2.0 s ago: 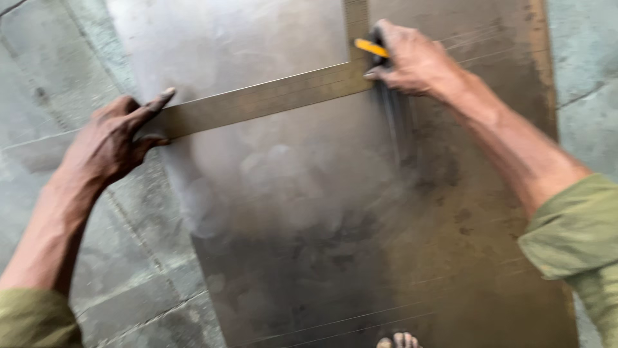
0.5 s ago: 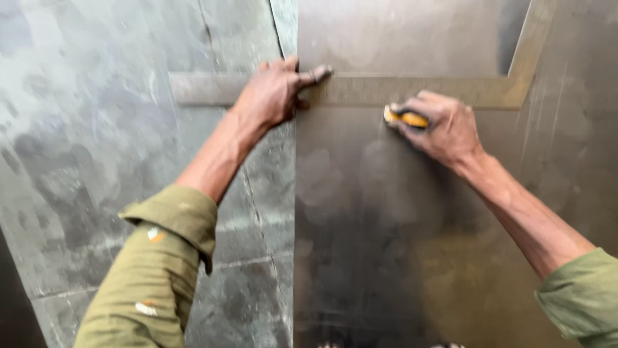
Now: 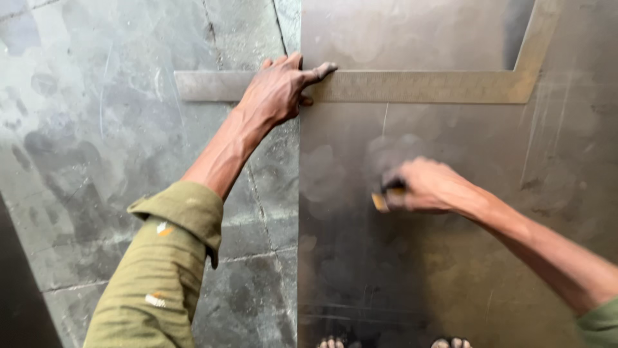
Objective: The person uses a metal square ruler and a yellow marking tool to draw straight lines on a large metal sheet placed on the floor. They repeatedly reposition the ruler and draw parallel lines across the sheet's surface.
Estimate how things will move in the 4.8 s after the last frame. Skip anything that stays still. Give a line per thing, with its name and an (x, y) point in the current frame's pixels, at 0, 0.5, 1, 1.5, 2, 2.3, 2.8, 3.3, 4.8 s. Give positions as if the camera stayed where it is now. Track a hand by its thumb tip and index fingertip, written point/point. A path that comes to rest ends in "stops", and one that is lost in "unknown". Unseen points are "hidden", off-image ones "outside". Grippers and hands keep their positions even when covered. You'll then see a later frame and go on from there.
metal L-shaped square ruler: (388, 86) (390, 85) (385, 86) (392, 95) (363, 182) (362, 192) (364, 203) (363, 185) (363, 219)
yellow marking tool: (388, 196) (401, 111) (400, 116) (374, 323) (375, 328) (382, 326) (379, 344) (369, 340) outside
left hand: (305, 95)/(333, 62) (308, 98)/(332, 65) (307, 103)/(330, 68) (311, 103)/(333, 66) (373, 236)/(337, 213) (378, 241)/(348, 247) (382, 197)/(368, 159) (375, 170)/(362, 126) (373, 207)/(356, 173)
right hand: (384, 191)/(374, 174) (385, 115)/(395, 108) (392, 125)/(398, 115) (365, 319)/(362, 296) (364, 338)/(369, 311) (378, 335)/(380, 324) (376, 337)/(362, 321) (363, 340)/(341, 313) (368, 346)/(345, 319)

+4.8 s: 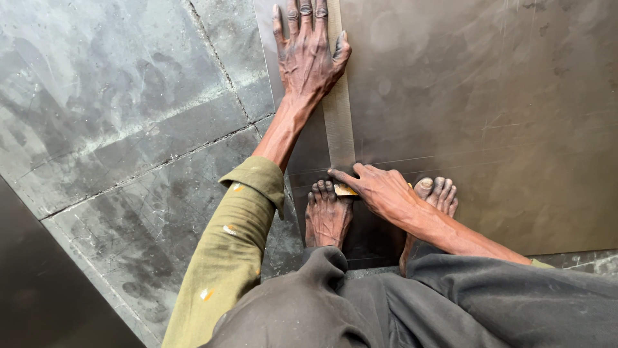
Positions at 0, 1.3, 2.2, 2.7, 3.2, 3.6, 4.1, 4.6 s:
metal L-shaped square ruler: (332, 48) (326, 13) hidden hidden (325, 24) (335, 24) (338, 35) (339, 37)
yellow marking tool: (359, 190) outside (357, 88) (365, 177) (368, 179) (352, 178) (347, 178) (347, 179)
left hand: (342, 35)/outside outside unknown
right hand: (361, 189)/(333, 167) outside (385, 142)/(362, 110) (387, 186)/(358, 150) (390, 206)/(370, 180) (363, 194)/(343, 160) (369, 186)/(341, 165) (370, 191)/(344, 171)

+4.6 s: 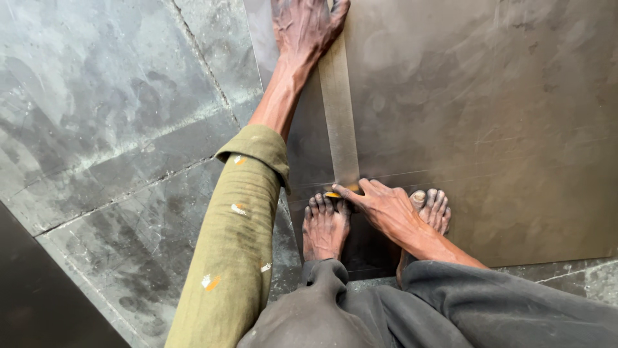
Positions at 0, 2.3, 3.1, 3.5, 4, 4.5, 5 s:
metal L-shaped square ruler: (332, 58) hidden (467, 13) (477, 13) (469, 22) (467, 22) outside
yellow marking tool: (342, 195) (400, 197) (473, 149) (481, 152) (483, 152) (484, 152) (481, 147)
right hand: (365, 207)/(339, 187) (423, 209)/(407, 176) (451, 174)/(489, 134) (461, 174)/(494, 141) stops

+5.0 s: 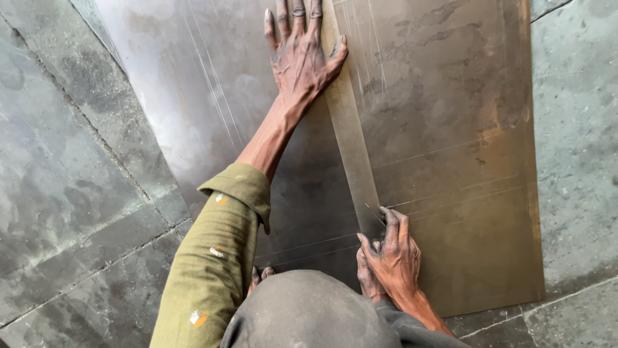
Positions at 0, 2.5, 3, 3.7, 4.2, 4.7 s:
metal L-shaped square ruler: (340, 95) (339, 92) (340, 111) (341, 138) (179, 58) (288, 20)
yellow marking tool: (377, 214) (364, 19) (409, 235) (454, 179) (503, 150) (498, 154)
left hand: (341, 41)/outside (328, 79)/outside unknown
right hand: (360, 238)/(385, 208) (364, 32)/(368, 9) (426, 245)/(406, 217) (458, 193)/(465, 170) (500, 165)/(500, 160) (498, 167)/(496, 170)

